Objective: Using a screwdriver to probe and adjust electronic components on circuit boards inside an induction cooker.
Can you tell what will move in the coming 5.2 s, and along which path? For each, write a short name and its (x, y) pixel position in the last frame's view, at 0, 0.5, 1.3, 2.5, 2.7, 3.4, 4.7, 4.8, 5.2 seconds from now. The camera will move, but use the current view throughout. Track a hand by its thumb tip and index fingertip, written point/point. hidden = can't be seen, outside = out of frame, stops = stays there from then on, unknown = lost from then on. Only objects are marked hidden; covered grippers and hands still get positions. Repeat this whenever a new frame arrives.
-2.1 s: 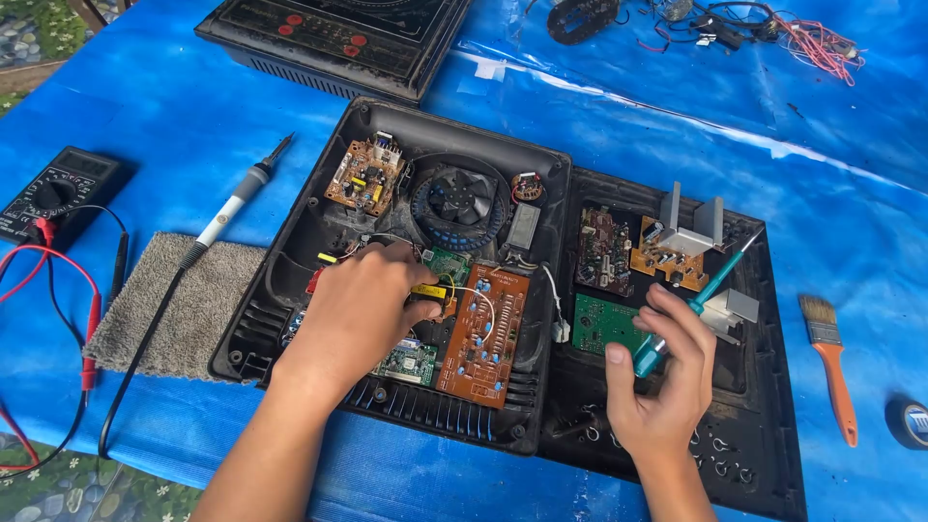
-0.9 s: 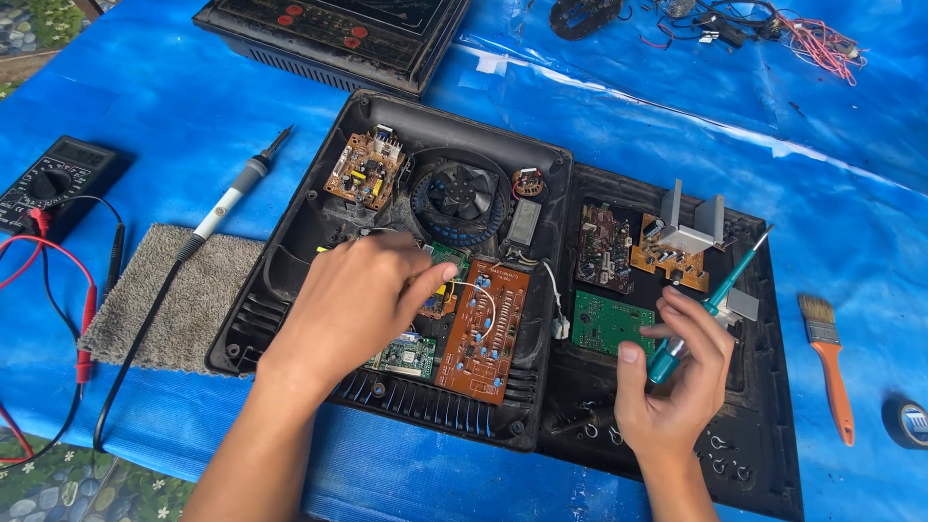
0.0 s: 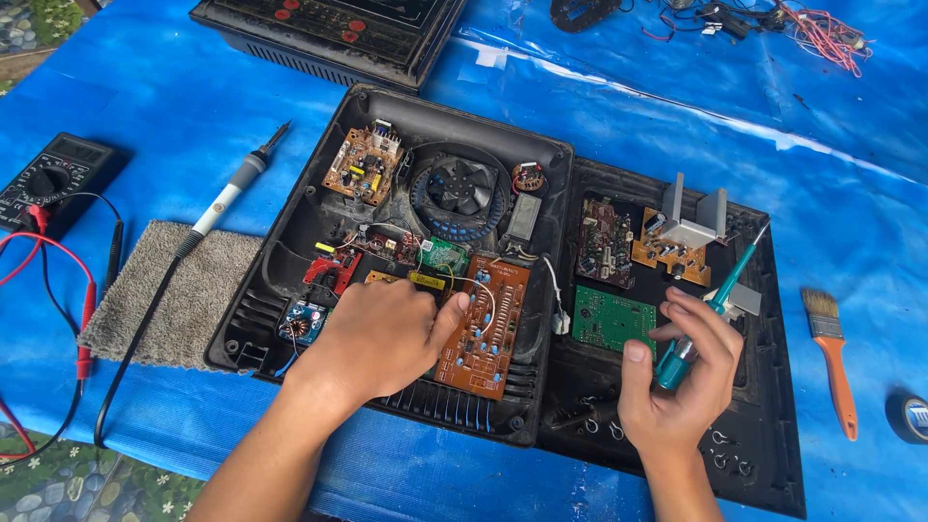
teal tester screwdriver: (713, 307) (708, 304) (704, 306) (659, 367) (668, 354) (676, 353) (639, 353) (639, 387) (654, 342)
left hand: (465, 302)/(404, 354) (463, 304)/(403, 358) (463, 301)/(406, 351) (557, 351)/(544, 345) (567, 357)/(532, 357) (558, 346)/(553, 340) (578, 372)/(562, 369) (585, 379)/(555, 384) (586, 381)/(556, 386)
right hand: (637, 345)/(673, 315) (632, 343)/(667, 314) (633, 343)/(664, 313) (723, 367)/(686, 351) (724, 354)/(708, 326) (601, 348)/(581, 323) (601, 366)/(569, 349) (586, 379)/(600, 370) (608, 357)/(582, 343)

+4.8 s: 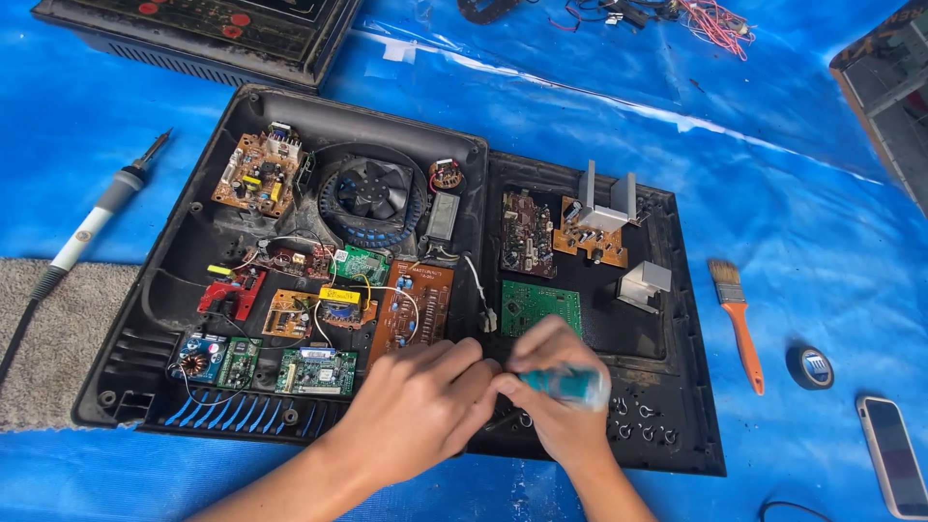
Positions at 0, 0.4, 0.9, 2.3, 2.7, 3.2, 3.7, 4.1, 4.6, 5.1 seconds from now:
teal tester screwdriver: (554, 381) (568, 333) (659, 319) (667, 340) (636, 346) (608, 335) (592, 343) (608, 347) (615, 342) (602, 337)
left hand: (502, 381)/(475, 389) (504, 382)/(475, 392) (507, 381)/(466, 394) (529, 446)/(454, 420) (529, 436)/(517, 346) (513, 394)/(517, 341) stops
right hand: (502, 381)/(517, 369) (525, 354)/(500, 342) (590, 327)/(562, 308) (589, 333)/(583, 317) (566, 342)/(578, 361) (544, 358)/(556, 357) (535, 366)/(547, 360) (553, 353)/(538, 329) (560, 351)/(542, 327) (556, 349)/(538, 333)

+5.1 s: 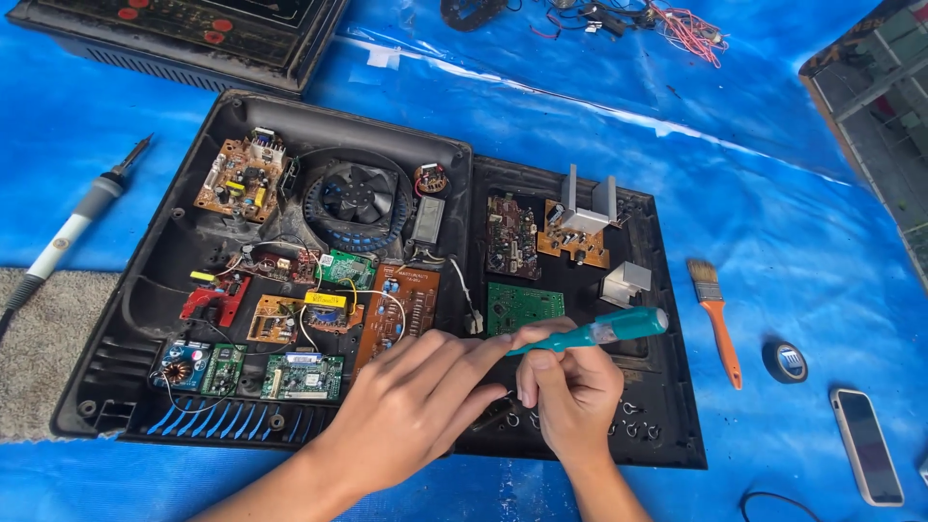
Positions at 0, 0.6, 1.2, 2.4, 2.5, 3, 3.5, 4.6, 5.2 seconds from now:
teal tester screwdriver: (583, 336) (570, 344) (562, 353) (583, 339) (618, 326) (638, 298) (631, 297) (620, 298) (630, 298)
left hand: (503, 392)/(504, 340) (499, 392)/(504, 342) (494, 386)/(490, 368) (489, 373)/(501, 347) (500, 382)/(500, 349) (518, 492)/(511, 394) (511, 482)/(486, 392) stops
right hand: (539, 350)/(521, 334) (531, 362)/(516, 348) (523, 363)/(514, 345) (606, 330)/(651, 290) (637, 323)/(700, 303) (631, 283)/(656, 268) (629, 286)/(660, 279) (617, 289)/(648, 280) (631, 288)/(658, 280)

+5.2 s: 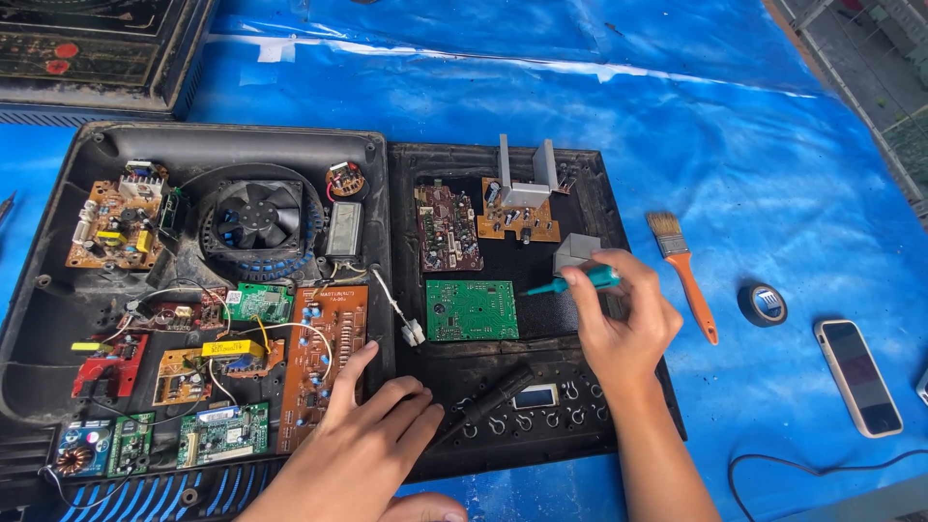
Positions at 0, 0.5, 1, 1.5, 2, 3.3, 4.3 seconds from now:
teal tester screwdriver: (571, 283) (542, 278) (526, 282) (520, 286) (518, 287) (527, 310) (512, 320)
right hand: (570, 272)/(598, 258) (546, 276)/(565, 263) (530, 288)/(545, 272) (524, 294)/(534, 278) (520, 295)/(532, 282) (535, 307)/(546, 278) (502, 326)/(511, 314)

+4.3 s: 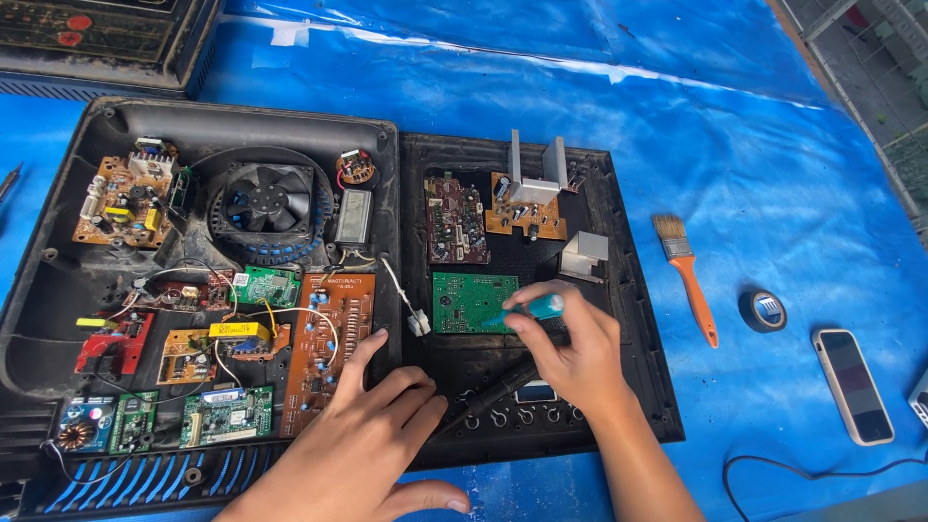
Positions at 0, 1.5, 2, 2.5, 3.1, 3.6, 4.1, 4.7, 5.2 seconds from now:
teal tester screwdriver: (522, 312) (508, 293) (506, 298) (516, 292) (506, 297) (504, 301) (529, 282) stops
right hand: (511, 317)/(521, 306) (506, 304)/(508, 284) (505, 308)/(506, 288) (512, 300)/(516, 282) (502, 307)/(505, 288) (502, 311)/(505, 293) (527, 289)/(534, 274) (525, 286)/(526, 272) (532, 285)/(536, 275)

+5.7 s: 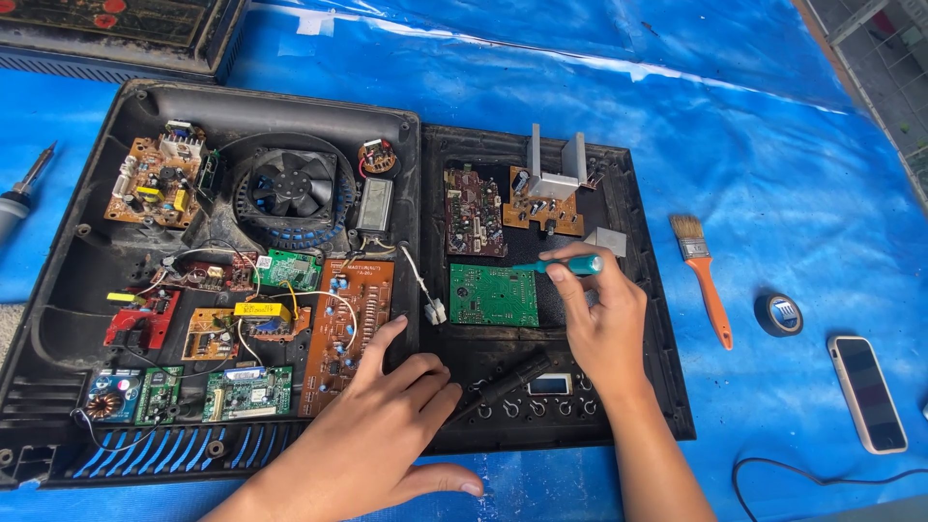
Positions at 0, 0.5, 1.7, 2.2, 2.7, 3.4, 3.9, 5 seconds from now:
teal tester screwdriver: (552, 265) (550, 267) (541, 272) (539, 271) (530, 272) (517, 272) (567, 268) (583, 275)
right hand: (556, 267)/(555, 262) (554, 269)/(552, 262) (542, 278)/(540, 266) (533, 282)/(535, 263) (526, 284)/(527, 265) (516, 290)/(510, 265) (571, 268)/(588, 256) (583, 267)/(600, 260)

